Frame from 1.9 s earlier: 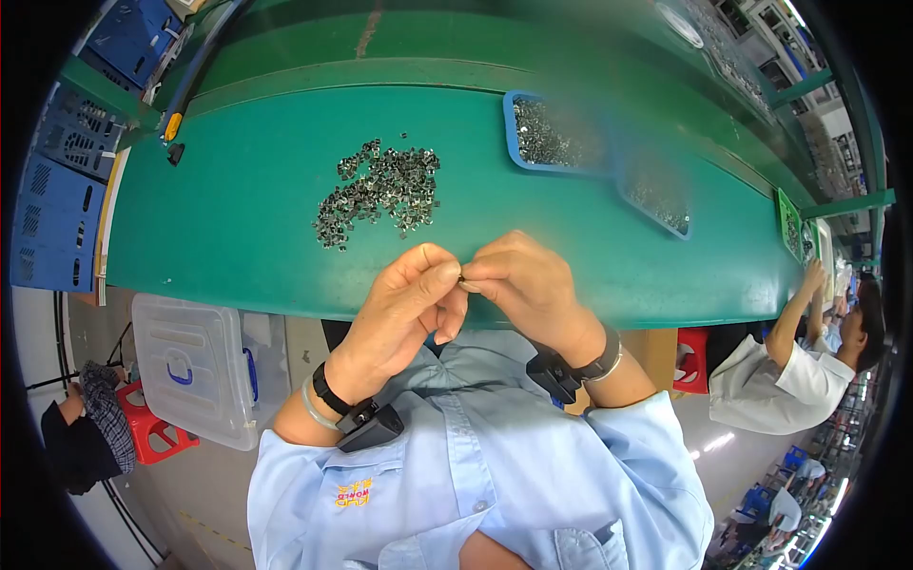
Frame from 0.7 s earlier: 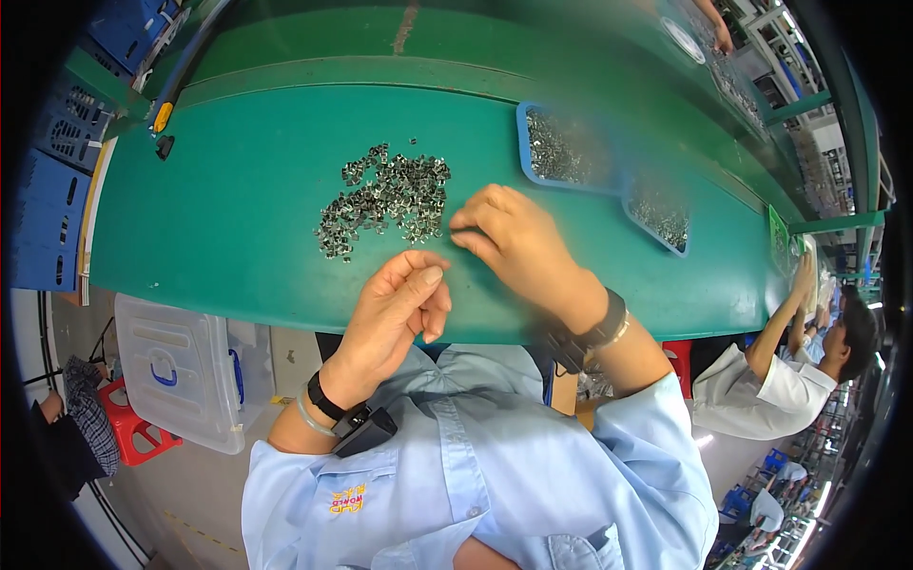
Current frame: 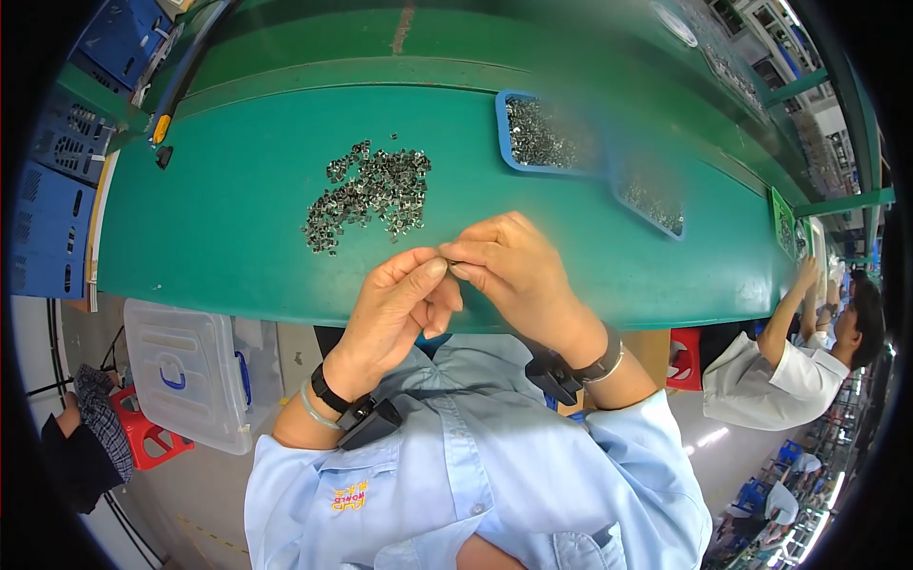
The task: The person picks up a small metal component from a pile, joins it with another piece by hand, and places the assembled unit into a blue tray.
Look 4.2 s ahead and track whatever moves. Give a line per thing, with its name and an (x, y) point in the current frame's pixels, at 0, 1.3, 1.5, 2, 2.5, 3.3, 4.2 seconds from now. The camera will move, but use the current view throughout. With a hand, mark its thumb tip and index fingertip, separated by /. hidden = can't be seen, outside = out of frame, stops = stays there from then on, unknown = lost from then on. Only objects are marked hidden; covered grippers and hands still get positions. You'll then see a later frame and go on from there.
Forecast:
small black metal component: (451, 262) (457, 277) (451, 277) (458, 298) (456, 285) hidden hidden
left hand: (436, 260)/(452, 266) (444, 271)/(445, 279) (437, 270)/(444, 279) (438, 284)/(452, 293) (436, 271)/(444, 283) (423, 260)/(437, 261) (418, 270)/(436, 269)
right hand: (461, 272)/(451, 248) (465, 283)/(465, 268) (463, 286)/(464, 275) (461, 300)/(467, 291) (461, 296)/(464, 285) (580, 135)/(579, 125) (485, 194)/(481, 183)

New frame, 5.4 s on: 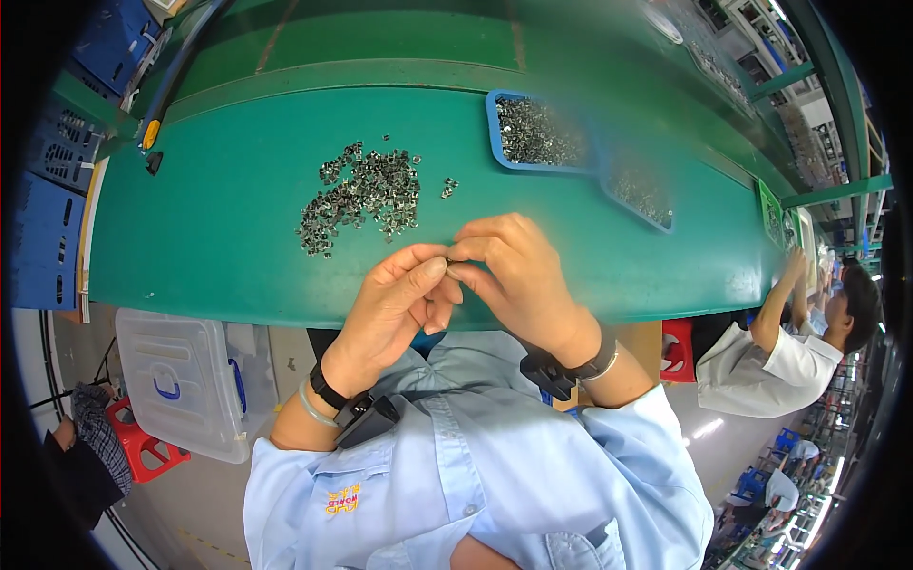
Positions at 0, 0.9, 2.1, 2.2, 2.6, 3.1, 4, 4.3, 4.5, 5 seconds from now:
small black metal component: (448, 258) (448, 267) (451, 280) (451, 280) (453, 275) hidden hidden hidden hidden hidden
left hand: (434, 259)/(453, 259) (434, 261)/(442, 266) (431, 266)/(441, 279) (432, 267)/(441, 280) (429, 259)/(443, 278) (411, 252)/(427, 267) (433, 247)/(457, 259) (429, 252)/(456, 267) (434, 254)/(454, 269) (431, 259)/(445, 275)
right hand: (459, 271)/(459, 249) (458, 277)/(461, 265) (458, 287)/(460, 276) (458, 288)/(460, 278) (456, 284)/(462, 278) (548, 140)/(552, 128) (458, 270)/(462, 252) (457, 280)/(459, 261) stops

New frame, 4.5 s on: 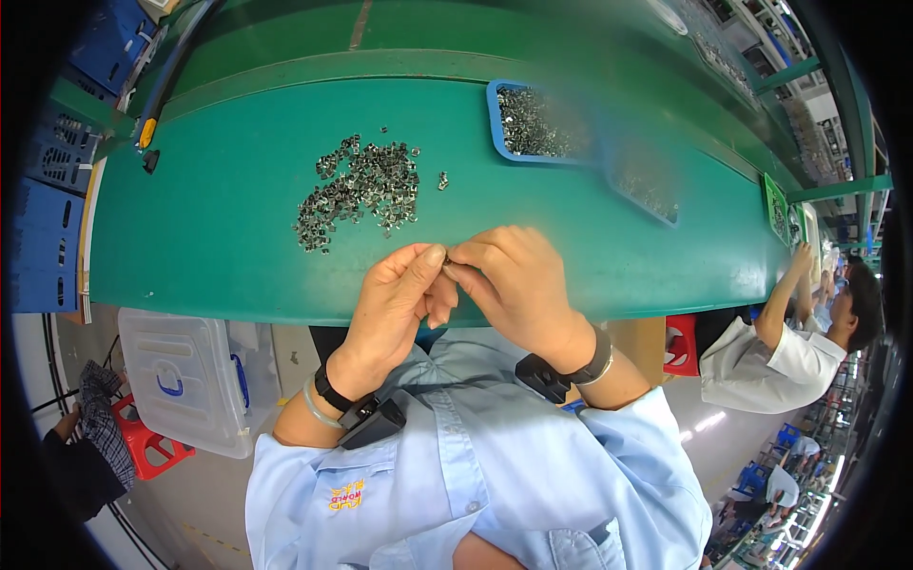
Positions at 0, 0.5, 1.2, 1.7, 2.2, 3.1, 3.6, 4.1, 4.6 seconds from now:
small black metal component: (447, 259) (447, 267) (451, 270) (452, 270) (457, 277) hidden hidden hidden hidden
small black metal component: hidden hidden hidden hidden hidden hidden hidden (470, 197) (459, 233)
left hand: (433, 249)/(455, 264) (431, 254)/(446, 270) (439, 263)/(447, 276) (437, 257)/(443, 272) (436, 266)/(451, 274) (408, 250)/(429, 258) (413, 258)/(430, 263) (438, 236)/(449, 240) (441, 223)/(456, 235)
right hand: (458, 272)/(462, 256) (455, 277)/(459, 261) (462, 286)/(463, 274) (461, 280)/(462, 269) (460, 287)/(466, 277) (531, 204)/(537, 195) (470, 171)/(457, 158) (483, 203)/(482, 191) (474, 246)/(480, 232)

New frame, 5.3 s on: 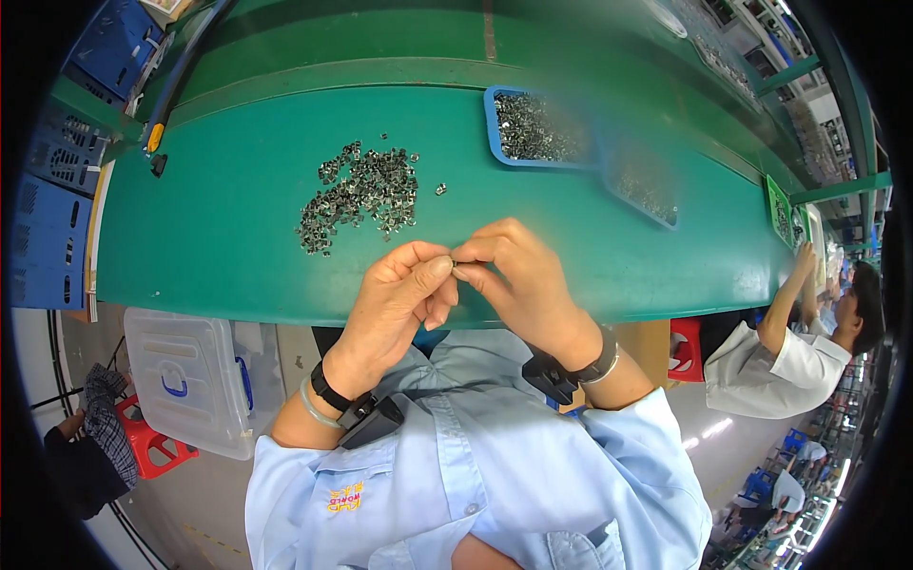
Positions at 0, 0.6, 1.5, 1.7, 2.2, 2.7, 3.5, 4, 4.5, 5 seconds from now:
small black metal component: (454, 262) (452, 278) (453, 280) (454, 282) (453, 280) (459, 283) hidden hidden hidden hidden
small black metal component: hidden hidden hidden hidden hidden hidden hidden (455, 197) (464, 233) (474, 240)
left hand: (438, 258)/(453, 260) (438, 268)/(446, 280) (434, 267)/(446, 278) (433, 268)/(445, 279) (434, 264)/(444, 283) (442, 266)/(446, 284) (415, 246)/(428, 251) (421, 241)/(434, 243) (450, 224)/(459, 232) (461, 232)/(467, 240)
right hand: (459, 273)/(464, 256) (458, 287)/(463, 273) stops

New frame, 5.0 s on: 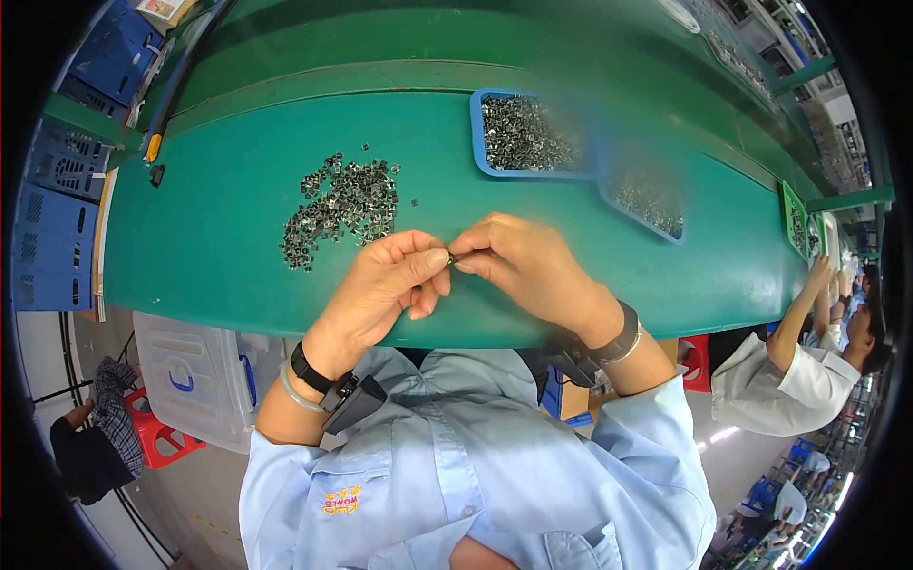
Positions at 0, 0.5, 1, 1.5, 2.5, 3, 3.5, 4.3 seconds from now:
small black metal component: (452, 258) (463, 253) (464, 242) (467, 248) (485, 220) (469, 228) stops
left hand: (437, 250)/(445, 257) (449, 247)/(456, 256) (456, 244)/(458, 245) (463, 259)/(456, 245) (441, 246)/(435, 232) (416, 247)/(408, 198) (371, 256)/(365, 204) (406, 304)/(415, 263)
right hand: (462, 269)/(461, 253) (472, 259)/(472, 246) (474, 247)/(472, 233) (478, 253)/(474, 245) (492, 231)/(492, 222) (482, 228)/(478, 211) (392, 185)/(371, 163) (482, 242)/(478, 224)

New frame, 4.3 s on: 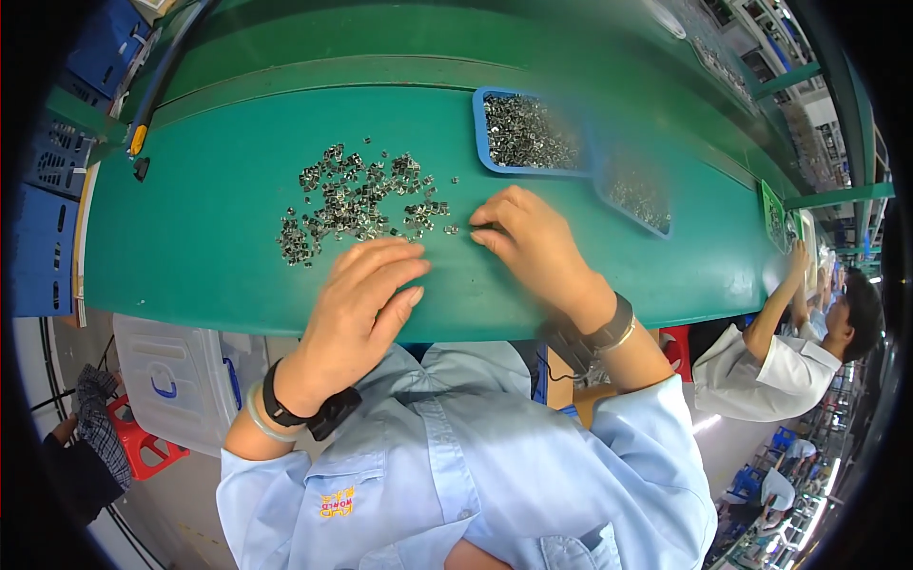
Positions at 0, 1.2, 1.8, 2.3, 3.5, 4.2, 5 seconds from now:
small black metal component: (472, 228) (438, 270) (441, 282) (440, 288) (448, 304) (448, 293) hidden
left hand: (414, 298)/(424, 257) (422, 273)/(440, 272) (426, 279)/(437, 284) (426, 285)/(431, 294) (429, 292)/(432, 304) (427, 271)/(438, 294) (403, 274)/(417, 275)
right hand: (484, 236)/(481, 219) (450, 279)/(450, 264) (448, 291)/(450, 276) (446, 301)/(450, 285) (452, 311)/(457, 302) (454, 298)/(458, 291) (553, 166)/(556, 157)

